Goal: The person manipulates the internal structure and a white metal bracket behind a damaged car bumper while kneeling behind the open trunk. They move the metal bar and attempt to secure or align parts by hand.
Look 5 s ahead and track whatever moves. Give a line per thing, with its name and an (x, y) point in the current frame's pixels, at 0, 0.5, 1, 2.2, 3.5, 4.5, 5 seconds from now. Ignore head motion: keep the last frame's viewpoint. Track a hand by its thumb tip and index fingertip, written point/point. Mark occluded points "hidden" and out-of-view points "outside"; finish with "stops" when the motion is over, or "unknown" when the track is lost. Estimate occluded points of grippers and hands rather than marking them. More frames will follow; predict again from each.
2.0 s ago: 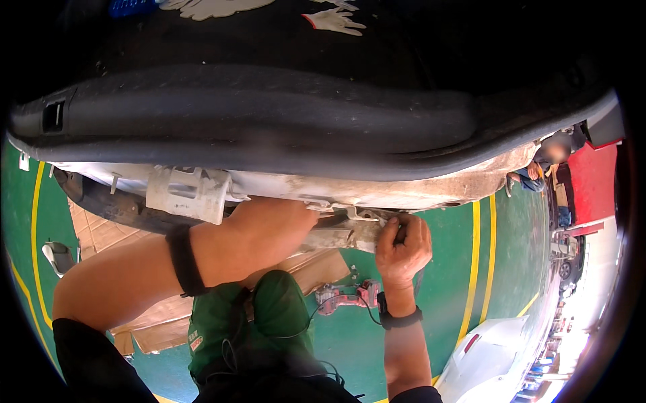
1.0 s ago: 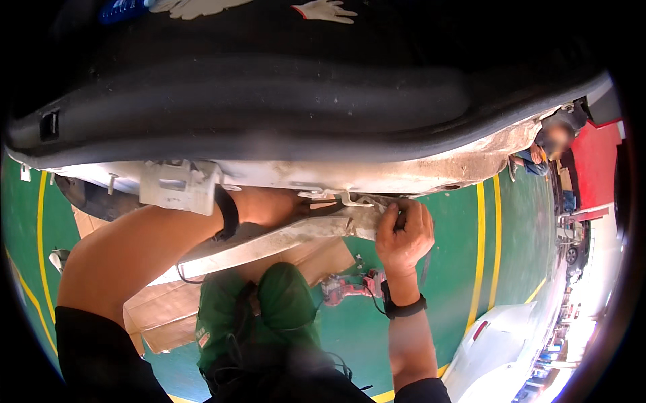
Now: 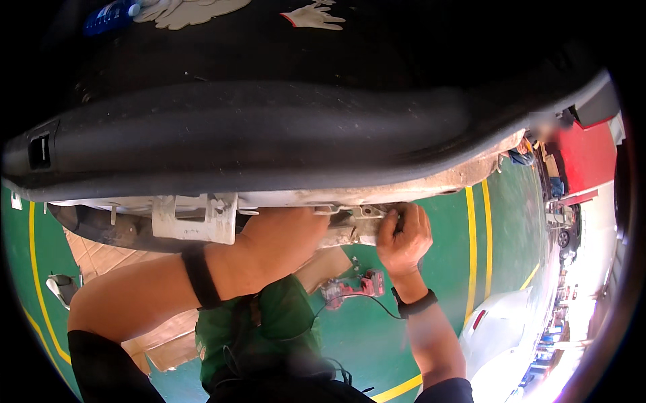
left hand: (317, 230)/(315, 219) (314, 211)/(311, 204) (299, 213)/(296, 209) (305, 216)/(299, 211) (306, 217)/(302, 211) (326, 226)/(317, 223) (318, 217)/(307, 212)

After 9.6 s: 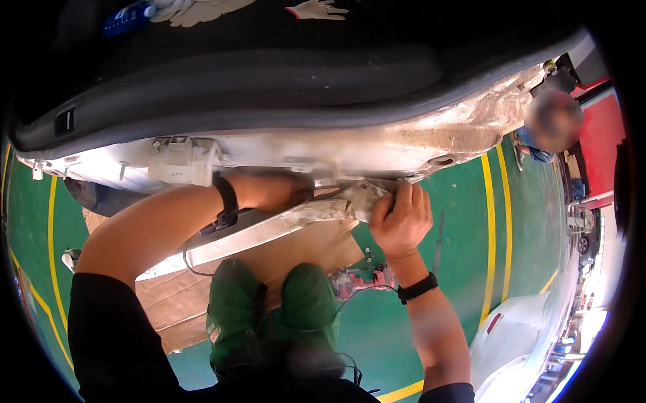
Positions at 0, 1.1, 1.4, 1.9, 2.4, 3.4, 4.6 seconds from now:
left hand: (310, 197)/(309, 191) (309, 205)/(307, 200) (296, 195)/(294, 193) (298, 204)/(297, 203) (308, 197)/(306, 192) (309, 196)/(302, 192) (303, 194)/(294, 192)

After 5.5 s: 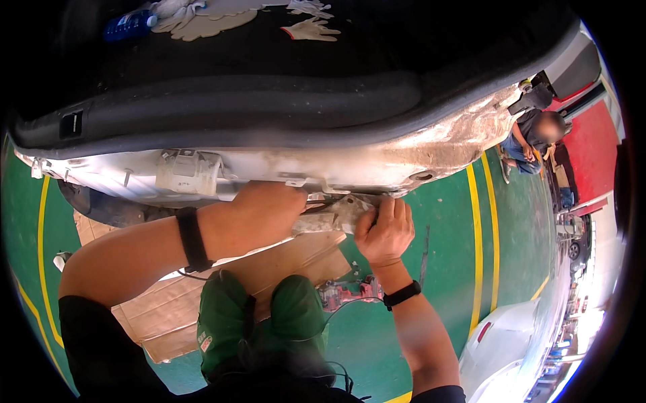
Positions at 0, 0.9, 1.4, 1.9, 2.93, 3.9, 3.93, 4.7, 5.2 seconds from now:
left hand: (290, 213)/(287, 210) (301, 213)/(300, 205) (291, 214)/(291, 211) (295, 210)/(285, 210) (297, 210)/(290, 210) (297, 211)/(293, 206) (298, 212)/(294, 207) (297, 215)/(295, 207) (297, 210)/(288, 207)

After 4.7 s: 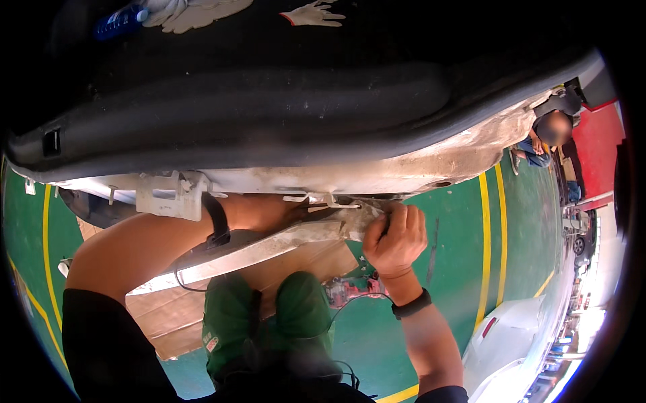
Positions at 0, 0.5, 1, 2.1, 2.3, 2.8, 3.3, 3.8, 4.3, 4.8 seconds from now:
left hand: (302, 216)/(300, 207) (301, 213)/(292, 209) (295, 223)/(296, 219) (306, 214)/(308, 204) (304, 215)/(307, 206) (303, 219)/(302, 211) (293, 230)/(294, 226) (306, 225)/(304, 218) (302, 216)/(306, 208) (300, 213)/(300, 206)

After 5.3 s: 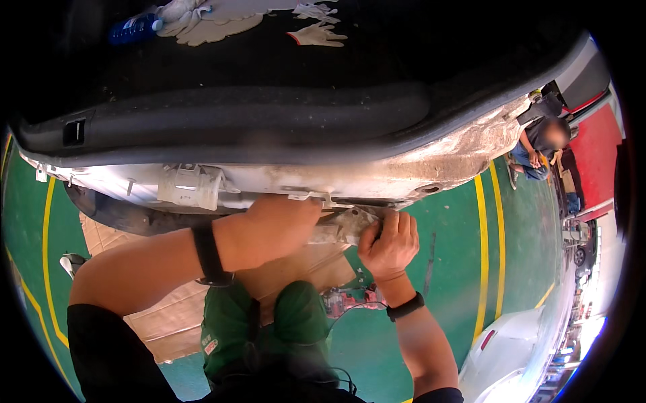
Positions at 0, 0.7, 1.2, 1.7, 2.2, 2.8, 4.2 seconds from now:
slim metal wrench: (327, 213) (303, 218) (320, 215) (320, 214) (326, 214) (318, 215) (326, 214)
left hand: (300, 227)/(302, 219) (288, 219)/(288, 212) (299, 229)/(293, 225) (291, 236)/(288, 234) (299, 230)/(299, 224) (302, 223)/(303, 216) (305, 225)/(296, 222)

